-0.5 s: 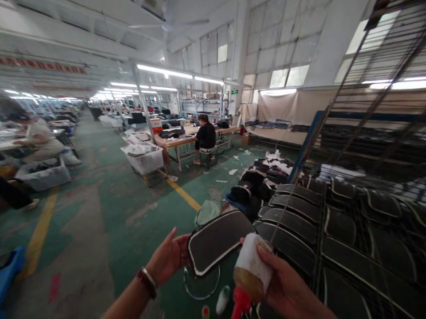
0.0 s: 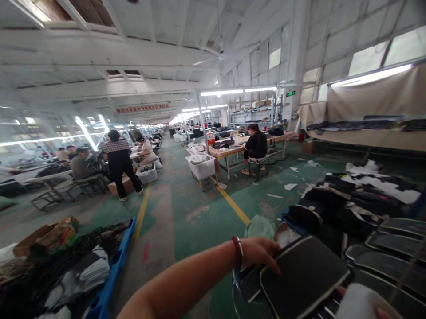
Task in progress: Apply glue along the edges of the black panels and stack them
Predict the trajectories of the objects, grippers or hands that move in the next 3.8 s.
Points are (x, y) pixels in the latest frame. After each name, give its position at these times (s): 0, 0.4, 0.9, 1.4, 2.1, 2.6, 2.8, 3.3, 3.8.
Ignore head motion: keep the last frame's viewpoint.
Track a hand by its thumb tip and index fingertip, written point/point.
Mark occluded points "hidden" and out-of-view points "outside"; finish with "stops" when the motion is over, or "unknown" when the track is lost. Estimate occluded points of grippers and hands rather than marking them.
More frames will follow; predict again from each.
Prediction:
black panel with pale edging: (303, 276) (296, 277) (326, 304) (338, 307) (335, 312) (326, 314) (321, 305) (312, 291) (318, 297)
left hand: (281, 280)/(287, 264) (275, 288)/(288, 266) (291, 297)/(307, 285) (302, 300)/(322, 288) (313, 308)/(333, 297) (313, 301)/(329, 288) (312, 294)/(324, 282) (306, 284)/(309, 271) (310, 298)/(318, 281)

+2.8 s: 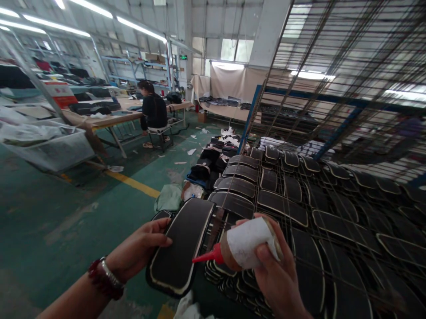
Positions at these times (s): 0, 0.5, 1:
glue bottle with red nozzle: (245, 245) (238, 247) (231, 225)
right hand: (261, 241)/(259, 217) (253, 245)/(252, 217) (244, 206)/(240, 205)

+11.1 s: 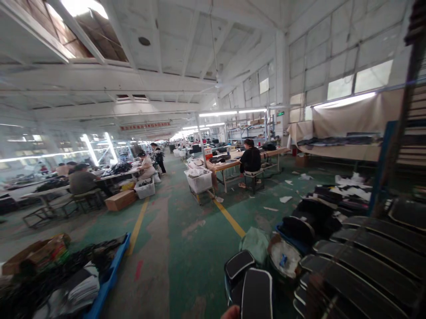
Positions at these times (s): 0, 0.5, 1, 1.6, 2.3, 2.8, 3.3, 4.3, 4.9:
black panel with pale edging: hidden outside outside outside outside (298, 302) (304, 305) (290, 305) (283, 285)

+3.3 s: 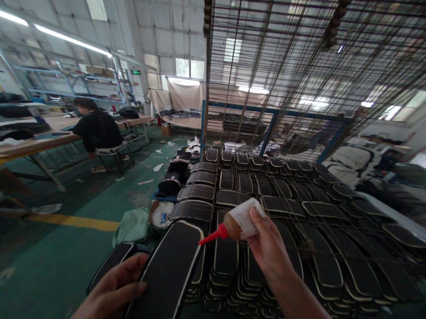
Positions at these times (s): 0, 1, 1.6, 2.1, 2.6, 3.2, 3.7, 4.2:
glue bottle with red nozzle: (241, 222) (223, 255) (223, 260) (228, 251) (220, 264) (205, 267) (206, 258) (207, 249)
black panel with pale edging: (166, 273) (154, 289) (148, 271) (152, 270) (147, 272) (132, 257) (150, 252) (172, 245)
left hand: (152, 281)/(155, 261) (156, 260)/(153, 249) (139, 254)/(138, 247) (129, 275)/(136, 259) (127, 282)/(126, 270) (123, 275)/(114, 269) unknown
right hand: (253, 210)/(249, 210) (235, 243)/(233, 224) (238, 256)/(234, 228) (244, 248)/(243, 225) (236, 260)/(235, 231) (218, 249)/(207, 248) unknown

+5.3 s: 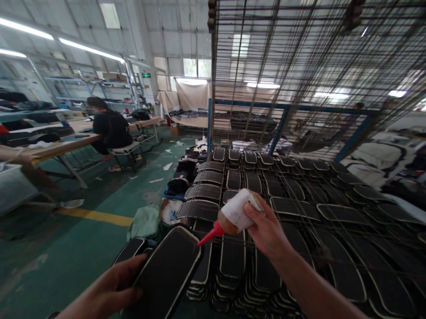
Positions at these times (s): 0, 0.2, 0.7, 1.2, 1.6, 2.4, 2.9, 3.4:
glue bottle with red nozzle: (236, 214) (237, 216) (235, 221) (223, 238) (216, 258) (209, 274) (203, 228) (195, 258)
black panel with pale edging: (163, 275) (163, 271) (161, 273) (153, 282) (147, 295) (140, 280) (156, 281) (154, 288)
left hand: (147, 289)/(165, 258) (145, 284)/(163, 254) (150, 281)/(167, 254) (154, 271)/(165, 249) (152, 266)/(161, 249) (138, 257)/(138, 253) (153, 269)/(158, 252) (150, 272)/(159, 253)
right hand: (246, 204)/(243, 193) (248, 205)/(244, 197) (247, 211)/(246, 205) (235, 227)/(235, 215) (228, 251)/(228, 226) (222, 271)/(224, 239) (213, 217)/(215, 210) (202, 251)/(205, 223)

